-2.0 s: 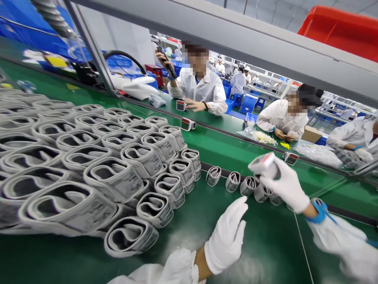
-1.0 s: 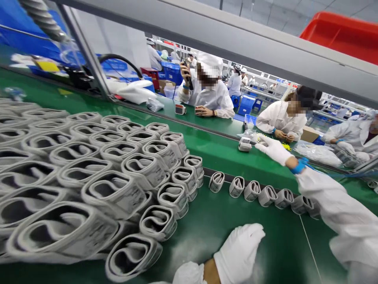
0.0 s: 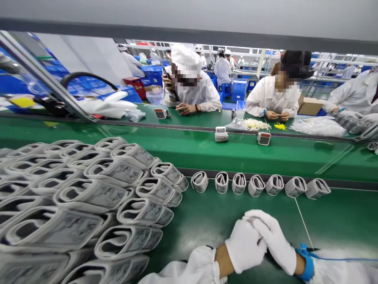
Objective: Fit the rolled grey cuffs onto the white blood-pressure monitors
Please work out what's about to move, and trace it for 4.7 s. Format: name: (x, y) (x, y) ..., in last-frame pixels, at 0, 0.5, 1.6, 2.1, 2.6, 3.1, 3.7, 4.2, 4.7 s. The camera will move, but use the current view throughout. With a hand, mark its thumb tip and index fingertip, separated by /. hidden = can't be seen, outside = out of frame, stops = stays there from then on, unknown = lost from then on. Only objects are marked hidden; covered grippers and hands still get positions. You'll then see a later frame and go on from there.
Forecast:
left hand: (264, 240)/(265, 236) (243, 236)/(246, 237) (250, 262)/(258, 254) (252, 259)/(253, 255) (254, 257)/(253, 254) (253, 254)/(251, 252) stops
right hand: (254, 220)/(246, 218) (249, 229)/(240, 223) (249, 262)/(253, 249) (253, 263)/(255, 248) (254, 261)/(255, 246) (254, 256)/(254, 243) (252, 255)/(254, 242) stops

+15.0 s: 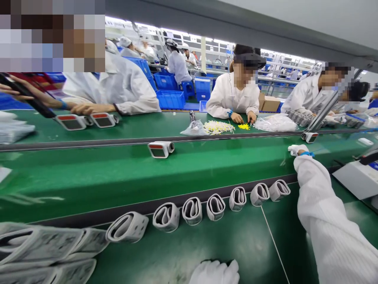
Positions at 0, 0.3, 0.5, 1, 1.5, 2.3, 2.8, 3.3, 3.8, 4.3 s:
white blood-pressure monitor: hidden hidden (295, 210) outside outside outside outside outside outside outside
rolled grey cuff: (279, 190) (279, 190) (279, 190) (279, 190) (285, 190) outside outside outside (174, 280) (172, 278)

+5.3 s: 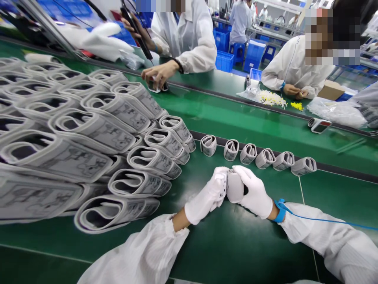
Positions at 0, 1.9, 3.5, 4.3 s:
white blood-pressure monitor: (223, 183) (240, 188) (248, 185) (249, 178)
rolled grey cuff: (235, 187) (249, 203) (246, 201) (262, 182)
left hand: (221, 175)/(232, 174) (250, 195)/(245, 176) (238, 174)/(250, 191) (235, 193)/(239, 171)

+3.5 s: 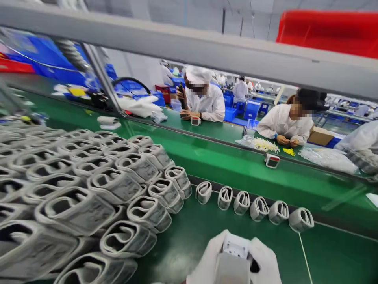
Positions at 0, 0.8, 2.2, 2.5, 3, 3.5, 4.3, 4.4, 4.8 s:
white blood-pressure monitor: (235, 248) (235, 238) (288, 162) stops
rolled grey cuff: (233, 270) (248, 244) (288, 167) stops
white blood-pressure monitor: (373, 200) (373, 200) (373, 200) (364, 197) (377, 199) outside (217, 233) (215, 234) (216, 241)
rolled grey cuff: (301, 219) (301, 219) (301, 219) (301, 219) (301, 219) (301, 219) (301, 220) (307, 220) (303, 257)
left hand: (230, 231)/(243, 255) (226, 259)/(230, 227) (233, 268)/(243, 247) unknown

